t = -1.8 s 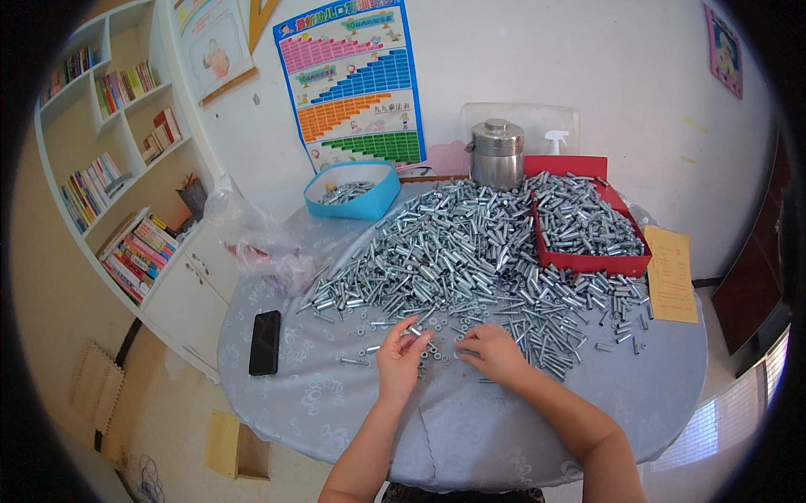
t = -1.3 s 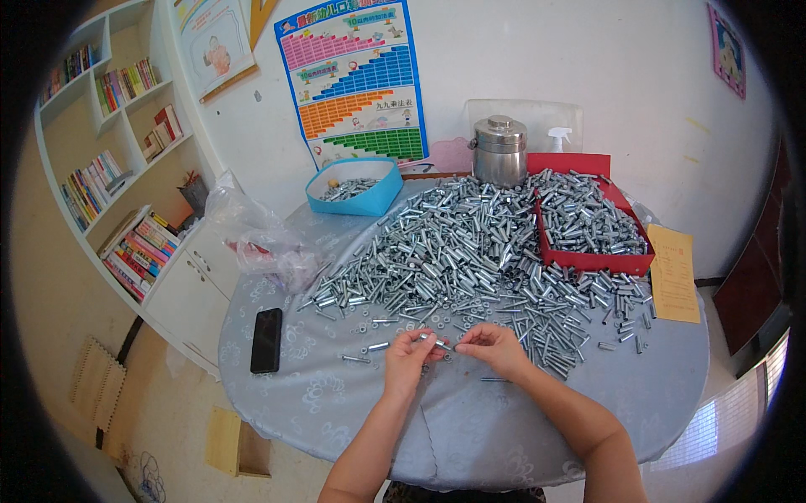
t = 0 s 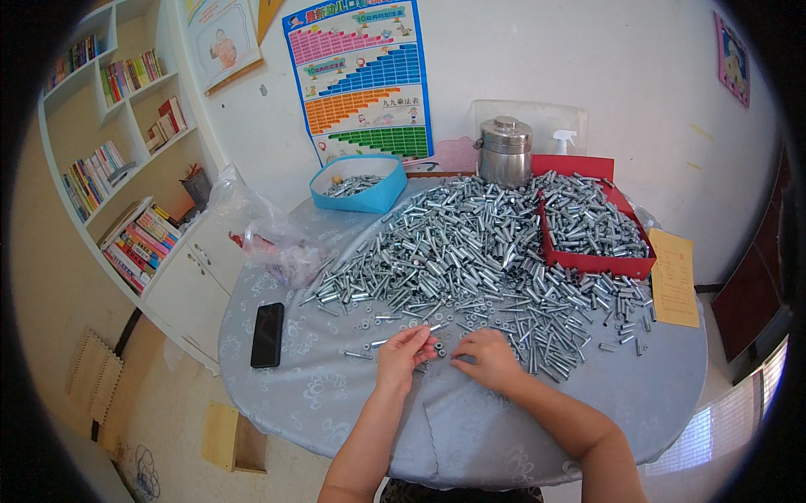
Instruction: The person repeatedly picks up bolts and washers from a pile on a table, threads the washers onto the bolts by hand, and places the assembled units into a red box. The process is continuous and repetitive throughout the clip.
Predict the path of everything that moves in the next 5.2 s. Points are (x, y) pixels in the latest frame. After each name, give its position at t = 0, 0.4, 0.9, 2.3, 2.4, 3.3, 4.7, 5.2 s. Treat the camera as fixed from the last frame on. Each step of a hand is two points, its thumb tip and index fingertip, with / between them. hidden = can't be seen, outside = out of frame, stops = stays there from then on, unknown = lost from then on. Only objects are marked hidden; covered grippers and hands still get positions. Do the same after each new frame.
silver expansion bolt: (432, 328) (437, 330) (440, 333) (451, 339) (448, 335) (453, 336) (451, 335) (460, 336)
left hand: (424, 331)/(427, 327) (427, 332)/(431, 329) (431, 334)/(435, 332) (439, 337)/(447, 342) (436, 336)/(444, 341) (438, 335)/(445, 342) (437, 333)/(443, 340) (450, 340)/(450, 333)
right hand: (458, 363)/(458, 355) (466, 358)/(469, 351) (468, 360)/(469, 351) (475, 337)/(471, 328) (481, 332)/(479, 325) (474, 339)/(473, 332) (476, 331)/(471, 345) (473, 337)/(466, 335)

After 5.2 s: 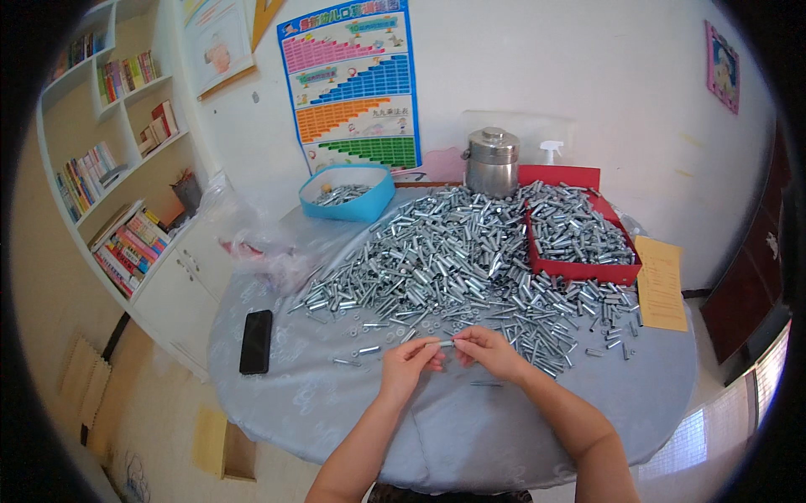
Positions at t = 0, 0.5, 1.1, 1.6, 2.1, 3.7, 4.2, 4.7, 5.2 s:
silver expansion bolt: (446, 343) (554, 246) hidden hidden hidden hidden hidden hidden hidden
silver expansion bolt: hidden (485, 356) (482, 357) (472, 340) (451, 347) (413, 338) (415, 339) (426, 343) (430, 339)
left hand: (436, 347)/(436, 340) (405, 332)/(407, 323) (367, 328)/(367, 322) (403, 341)/(398, 333) (439, 355)/(438, 346) (419, 341)/(413, 327) (420, 341)/(415, 330) (414, 339)/(412, 337) (417, 341)/(418, 342)
right hand: (459, 344)/(451, 342) (558, 242)/(558, 237) (495, 354)/(491, 348) (482, 345)/(481, 339) (469, 347)/(465, 338) (457, 348)/(458, 341) (456, 348)/(459, 340) (444, 343)/(445, 339) (443, 341)/(442, 331)

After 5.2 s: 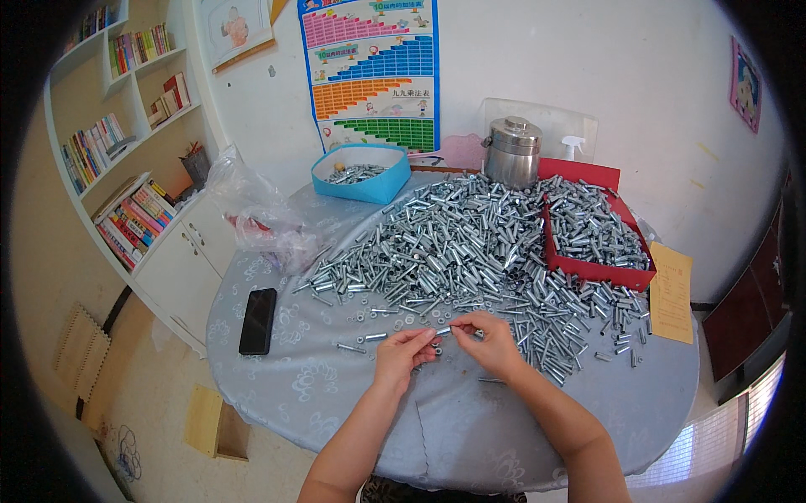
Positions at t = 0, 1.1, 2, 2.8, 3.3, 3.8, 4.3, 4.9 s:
silver expansion bolt: (442, 331) (442, 332) (438, 327) (435, 325) (443, 330) (575, 239) hidden hidden
left hand: (427, 331)/(428, 332) (427, 332)/(430, 333) (422, 329)/(422, 329) (419, 327)/(419, 328) (428, 329)/(427, 327) (413, 322)/(418, 317) stops
right hand: (455, 333)/(454, 323) (461, 331)/(457, 320) (461, 329)/(462, 316) (465, 324)/(456, 331) (466, 321)/(456, 327) (579, 237)/(575, 236) (509, 320)/(509, 313) (502, 292)/(507, 288)

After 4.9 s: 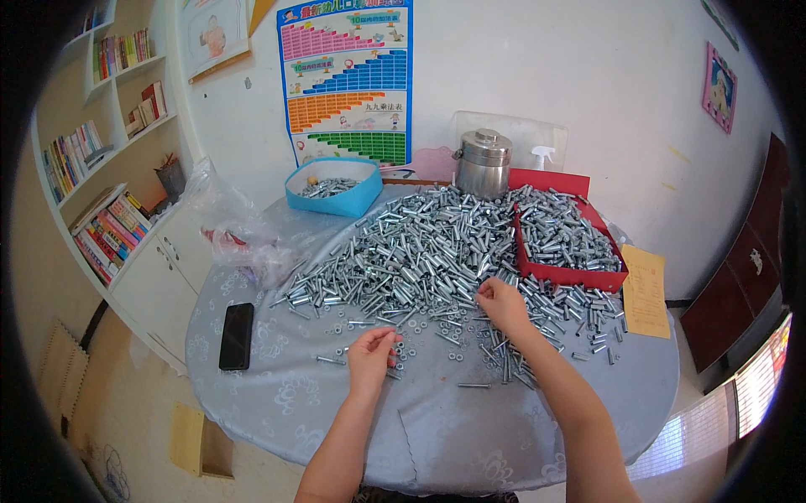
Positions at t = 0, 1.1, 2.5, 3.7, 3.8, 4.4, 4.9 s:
silver expansion bolt: hidden (417, 341) (372, 325) (381, 330) (380, 330) (395, 331) (395, 325)
left hand: (391, 335)/(393, 331) (412, 341)/(411, 335) (375, 327)/(366, 319) (376, 328)/(366, 328) (375, 327)/(366, 329) (384, 331)/(382, 335) (384, 330)/(386, 331)
right hand: (476, 300)/(480, 296) (445, 346)/(442, 341) (453, 337)/(448, 330) (417, 324)/(418, 318) (414, 324)/(416, 319) (411, 330)/(409, 322) (426, 341)/(426, 334)

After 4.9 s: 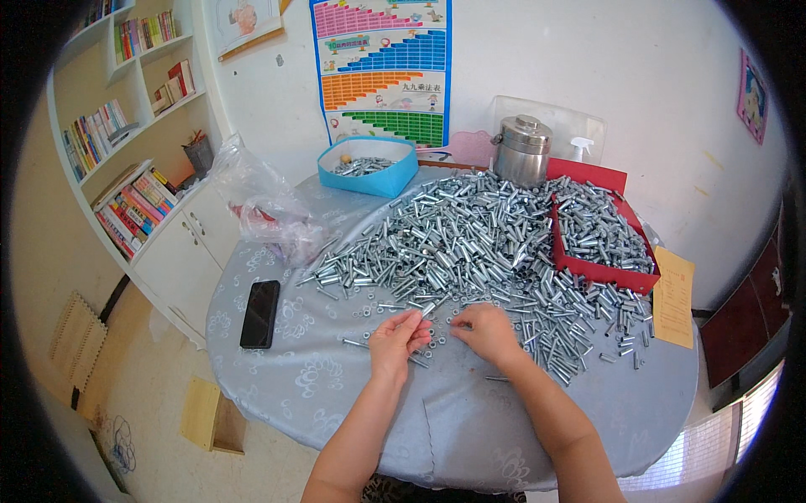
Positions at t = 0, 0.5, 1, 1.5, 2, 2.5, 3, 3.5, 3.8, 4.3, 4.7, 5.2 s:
silver expansion bolt: (427, 311) (431, 317) (438, 317) (435, 310) (440, 315) (445, 320) (438, 314) (441, 316) (450, 305) (592, 228) hidden hidden
left hand: (416, 315)/(417, 317) (417, 313)/(422, 319) (423, 315)/(429, 321) (421, 317)/(426, 316) (426, 320)/(430, 318) (432, 321)/(435, 323) (424, 318)/(428, 319) (428, 319)/(431, 318) (434, 321)/(430, 307) (412, 316)/(411, 307) (406, 317)/(405, 310) (407, 323)/(405, 318)
right hand: (457, 330)/(457, 322) (455, 313)/(453, 306) (454, 316)/(451, 307) (457, 316)/(453, 309) (460, 310)/(456, 298) (465, 305)/(465, 318) (466, 301)/(455, 314) (461, 305)/(452, 307) (469, 295)/(464, 295) (591, 226)/(593, 218) (466, 292)/(463, 285) (444, 303)/(450, 299)

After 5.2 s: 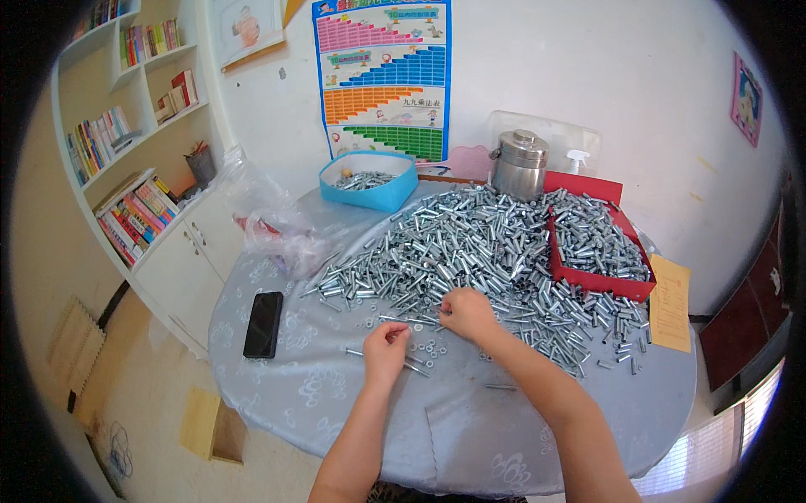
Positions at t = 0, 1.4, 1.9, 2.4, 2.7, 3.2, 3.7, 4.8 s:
silver expansion bolt: hidden (447, 333) (446, 336) (385, 316) (392, 318) (423, 330) (431, 335) (436, 335)
silver metal sleeve: hidden (464, 319) (450, 334) hidden hidden hidden hidden hidden
left hand: (408, 334)/(406, 329) (435, 338)/(436, 339) (440, 335)/(443, 334) (376, 313)/(384, 320) (383, 315)/(390, 321) (414, 325)/(419, 333) (421, 330)/(425, 338) (423, 331)/(426, 340)
right hand: (444, 314)/(449, 310) (472, 321)/(470, 308) (453, 342)/(452, 331) (433, 342)/(431, 336) (416, 349)/(419, 341) (446, 327)/(450, 320) (445, 337)/(446, 330) (451, 336)/(453, 324)

